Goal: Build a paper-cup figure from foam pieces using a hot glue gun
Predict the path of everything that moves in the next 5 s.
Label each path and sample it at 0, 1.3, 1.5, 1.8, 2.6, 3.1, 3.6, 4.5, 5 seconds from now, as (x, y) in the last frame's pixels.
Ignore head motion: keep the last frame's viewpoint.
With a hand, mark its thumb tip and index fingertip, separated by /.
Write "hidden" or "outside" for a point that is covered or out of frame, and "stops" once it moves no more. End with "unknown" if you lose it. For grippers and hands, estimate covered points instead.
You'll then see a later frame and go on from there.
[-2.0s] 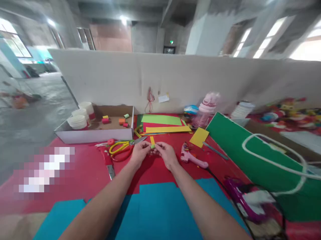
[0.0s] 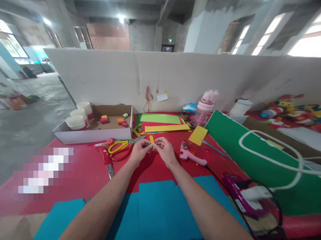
small yellow and green foam roll: (152, 141) (156, 147) (155, 145) (154, 143) (153, 143) (149, 142) (148, 142) stops
pink hot glue gun: (187, 154) (187, 154) (187, 154) (187, 154) (187, 154) (186, 153) (184, 147) (164, 142) (163, 144)
left hand: (155, 145)/(152, 145) (152, 146)/(156, 143) (149, 141)/(151, 143) (156, 147)/(153, 148) (154, 145)/(153, 145) (150, 143)/(149, 143) stops
right hand: (153, 144)/(156, 142) (155, 143)/(155, 141) (155, 142)/(156, 141) (155, 142)/(155, 139) (153, 145)/(154, 144) (194, 157)/(191, 154) (195, 154)/(189, 146) (161, 147)/(163, 144) (160, 149)/(162, 144)

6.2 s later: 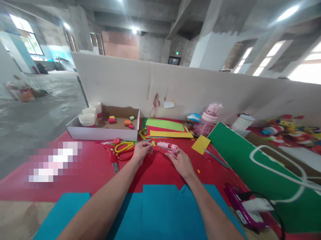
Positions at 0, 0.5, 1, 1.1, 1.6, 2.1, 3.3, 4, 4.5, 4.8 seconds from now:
small yellow and green foam roll: (153, 143) (153, 143) (153, 143) (153, 143) (152, 143) (152, 143) (159, 146) (159, 147) (161, 148) (163, 148)
pink hot glue gun: (169, 148) (169, 148) (168, 148) (168, 148) (175, 145) (183, 149) (183, 156) stops
left hand: (155, 145)/(153, 146) (155, 145)/(153, 146) (155, 145)/(153, 146) (156, 145)/(153, 146) (155, 145)/(152, 146) (155, 144)/(153, 146) (160, 147)/(157, 149) (160, 147)/(158, 145) (158, 148)/(163, 148) (160, 150)/(164, 149)
right hand: (167, 152)/(168, 148) (166, 152)/(167, 148) (167, 152)/(167, 148) (167, 153)/(167, 148) (172, 150)/(172, 149) (186, 156)/(186, 151) (160, 147)/(161, 146) (161, 149)/(163, 147) stops

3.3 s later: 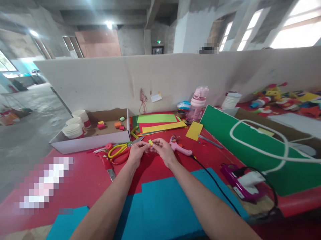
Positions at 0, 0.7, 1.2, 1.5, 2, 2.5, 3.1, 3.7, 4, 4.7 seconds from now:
small yellow and green foam roll: (150, 143) (151, 144) (153, 145) (155, 145) (155, 145) (154, 146) (153, 147) (152, 149) (152, 146) (152, 142)
left hand: (151, 144)/(150, 147) (152, 144)/(150, 142) (151, 145)/(155, 144) (152, 146)/(157, 145) (153, 148)/(157, 144) (149, 143)/(152, 142) (152, 145)/(151, 146) (153, 145)/(151, 149) (152, 143)/(150, 146) (153, 145)/(150, 145)

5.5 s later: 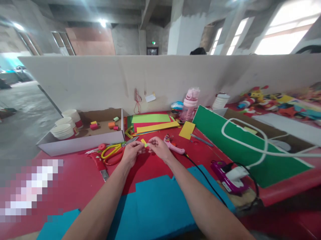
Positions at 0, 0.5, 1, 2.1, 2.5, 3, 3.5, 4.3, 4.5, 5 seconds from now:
pink hot glue gun: (171, 146) (168, 145) (173, 134) (156, 142) (155, 142) (156, 141) (169, 138) (173, 144) stops
right hand: (149, 142)/(151, 141) (174, 150)/(172, 142) (172, 138)/(171, 135) (153, 147)/(151, 144) (152, 147)/(150, 145) (154, 145)/(152, 142) (170, 142)/(171, 139) (144, 146)/(147, 144) (146, 145)/(149, 144) (147, 145)/(150, 145)

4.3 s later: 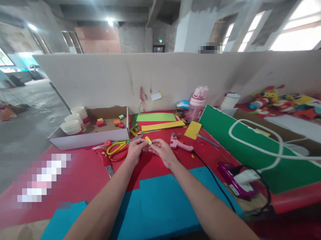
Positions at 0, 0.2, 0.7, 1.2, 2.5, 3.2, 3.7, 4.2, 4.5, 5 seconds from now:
small yellow and green foam roll: (148, 141) (150, 141) (151, 142) (155, 145) (154, 145) (155, 144) (154, 145) (153, 141) stops
left hand: (149, 141)/(147, 143) (150, 142)/(148, 144) (152, 143)/(150, 145) (154, 145)/(156, 145) (156, 148)/(156, 143) (157, 147)/(155, 143) (156, 147)/(153, 145) (155, 144)/(152, 143) stops
right hand: (149, 145)/(152, 143) (151, 143)/(154, 143) (151, 143)/(155, 144) (154, 144)/(157, 144) (154, 144)/(156, 144) (156, 142)/(160, 145) (155, 141)/(157, 144) stops

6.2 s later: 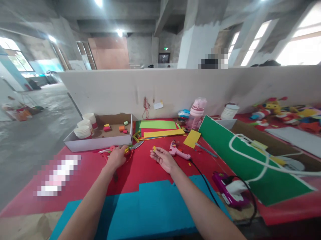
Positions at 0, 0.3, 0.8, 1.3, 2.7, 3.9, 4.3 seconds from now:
small yellow and green foam roll: (154, 149) (158, 146) (161, 143) (158, 144) (160, 147) (147, 159) (142, 153)
scissors with yellow and red handles: (128, 149) (132, 147) (141, 155) (143, 156) (144, 156) (123, 154) (123, 154)
left hand: (122, 157)/(127, 149) (127, 156)/(131, 145) (137, 160)/(142, 151) (137, 162)/(143, 151) (138, 162)/(144, 152) (142, 159)/(148, 157) (142, 152)/(144, 153)
right hand: (155, 150)/(155, 149) (158, 147)/(159, 147) (162, 144)/(164, 144) (159, 146)/(161, 145) (159, 147)/(161, 145) (153, 148)/(144, 152) (146, 154)/(143, 148)

